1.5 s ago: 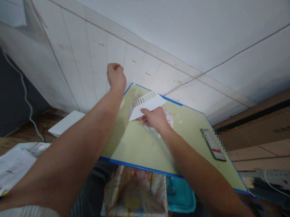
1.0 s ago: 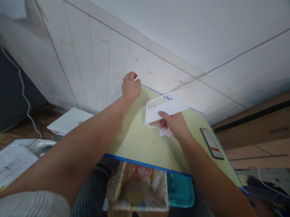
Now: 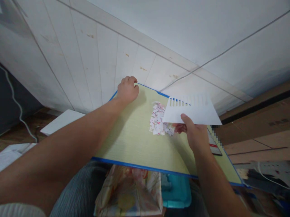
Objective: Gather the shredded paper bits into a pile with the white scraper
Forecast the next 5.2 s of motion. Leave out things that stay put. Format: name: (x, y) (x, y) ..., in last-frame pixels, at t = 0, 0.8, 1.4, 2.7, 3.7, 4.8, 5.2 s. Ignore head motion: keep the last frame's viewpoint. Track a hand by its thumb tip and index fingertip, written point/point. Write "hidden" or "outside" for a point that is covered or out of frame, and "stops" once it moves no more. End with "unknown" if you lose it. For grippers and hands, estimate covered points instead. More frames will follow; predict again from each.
white slotted plastic scraper: (191, 111) (181, 134) (179, 142) (182, 117) (173, 126) (188, 110) (181, 112)
left hand: (135, 88)/(138, 83) (140, 94)/(141, 90) (141, 95)/(142, 92) (142, 94)/(144, 89) (143, 97)/(144, 90) (141, 94)/(141, 90) (140, 95)/(143, 90)
right hand: (176, 113)/(177, 119) (168, 141)/(169, 159) (169, 152)/(173, 164) (166, 129)/(169, 136) (170, 143)/(175, 145) (174, 117)/(178, 128) (165, 122)/(174, 134)

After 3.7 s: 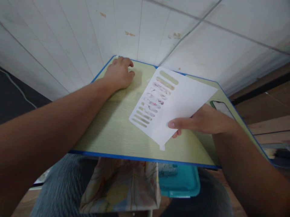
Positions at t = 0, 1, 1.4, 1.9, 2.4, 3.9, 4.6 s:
white slotted plastic scraper: (169, 105) (192, 78) (180, 84) (171, 92) (166, 116) (166, 94) (175, 89)
left hand: (135, 76)/(135, 67) (131, 72)/(132, 68) (131, 74)/(135, 67) (134, 76)/(134, 67) (135, 74)/(134, 66) (132, 72)/(133, 65) (132, 75)/(134, 64)
right hand: (164, 128)/(174, 131) (169, 92)/(177, 107) (159, 102)/(173, 116) (156, 113)/(170, 123) (166, 138)/(173, 140) (150, 113)/(163, 124) (155, 106)/(168, 119)

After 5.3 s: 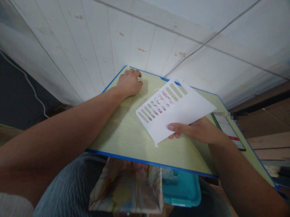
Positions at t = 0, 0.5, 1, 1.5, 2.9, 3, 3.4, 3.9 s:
white slotted plastic scraper: (173, 110) (176, 128) (176, 129) (185, 98) (172, 105) (169, 110) (178, 128) (190, 96)
small white paper scrap: (156, 145) (177, 169) (177, 169) hidden hidden hidden hidden hidden
small white paper scrap: hidden hidden hidden (154, 124) (145, 131) (147, 142) (179, 169) hidden
right hand: (163, 127)/(172, 134) (178, 148)/(182, 149) (178, 147)/(182, 149) (171, 110)/(176, 121) (156, 121)/(166, 130) (157, 127)/(167, 134) (179, 147)/(182, 147) (172, 107)/(182, 122)

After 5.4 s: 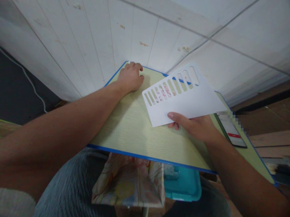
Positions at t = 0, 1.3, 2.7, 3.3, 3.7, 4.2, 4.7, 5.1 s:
white slotted plastic scraper: (180, 98) (191, 95) (169, 115) (169, 113) (167, 116) (170, 111) (166, 118) (202, 90)
left hand: (148, 80)/(143, 71) (142, 78)/(143, 70) (149, 84)/(146, 70) (150, 81)/(146, 69) (151, 83)/(145, 72) (146, 79)/(145, 69) (141, 76)/(142, 71) (140, 77)/(142, 71)
right hand: (163, 113)/(174, 126) (172, 111)/(183, 119) (156, 139)/(168, 141) (158, 134)/(167, 135) (156, 140)/(167, 141) (161, 130)/(169, 134) (158, 138)/(167, 142) (180, 106)/(187, 116)

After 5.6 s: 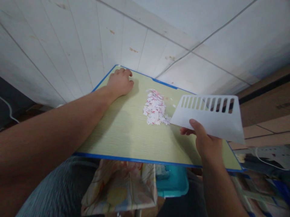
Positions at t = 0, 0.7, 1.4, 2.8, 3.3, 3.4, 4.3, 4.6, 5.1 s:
white slotted plastic scraper: (209, 116) (209, 128) (202, 118) (188, 106) (179, 95) (180, 95) (170, 117) (183, 127) (176, 134)
left hand: (131, 81)/(132, 77) (129, 82)/(130, 76) (126, 83)/(128, 79) (127, 83)/(129, 80) (125, 79)/(126, 74) (126, 80)/(128, 75) (129, 81)/(130, 76) stops
right hand: (189, 119)/(188, 124) (192, 129)/(188, 135) (188, 118)/(186, 125) (177, 111)/(175, 116) (169, 101)/(168, 105) (170, 100)/(170, 106) (159, 128)/(165, 142) (169, 134)/(168, 151) (162, 144)/(165, 162)

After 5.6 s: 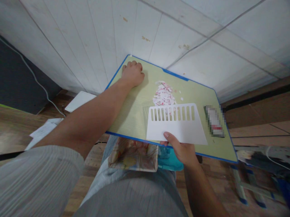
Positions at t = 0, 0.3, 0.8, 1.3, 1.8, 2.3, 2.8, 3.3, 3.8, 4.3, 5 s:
white slotted plastic scraper: (175, 123) (174, 123) (195, 112) (184, 101) (189, 103) (191, 117) (198, 126) (193, 127) (198, 127) (202, 116) (198, 115)
small white paper scrap: hidden hidden hidden hidden (152, 113) (159, 125) (167, 136) (168, 145) hidden hidden hidden
left hand: (142, 74)/(142, 71) (143, 76)/(142, 73) (143, 77)/(143, 71) (142, 75)/(142, 70) (142, 75)/(142, 71) (142, 75)/(141, 72) (143, 72)/(143, 68) (143, 81)/(140, 77) (142, 81)/(140, 77) (141, 83)/(142, 79) (141, 83)/(140, 81)
right hand: (164, 132)/(164, 142) (163, 132)/(165, 142) (180, 116)/(177, 125) (168, 107)/(168, 118) (173, 110)/(171, 118) (178, 124)/(177, 136) (185, 131)/(183, 140) (185, 135)/(186, 143) (188, 135)/(189, 139) (186, 118)/(184, 125) (182, 119)/(180, 126)

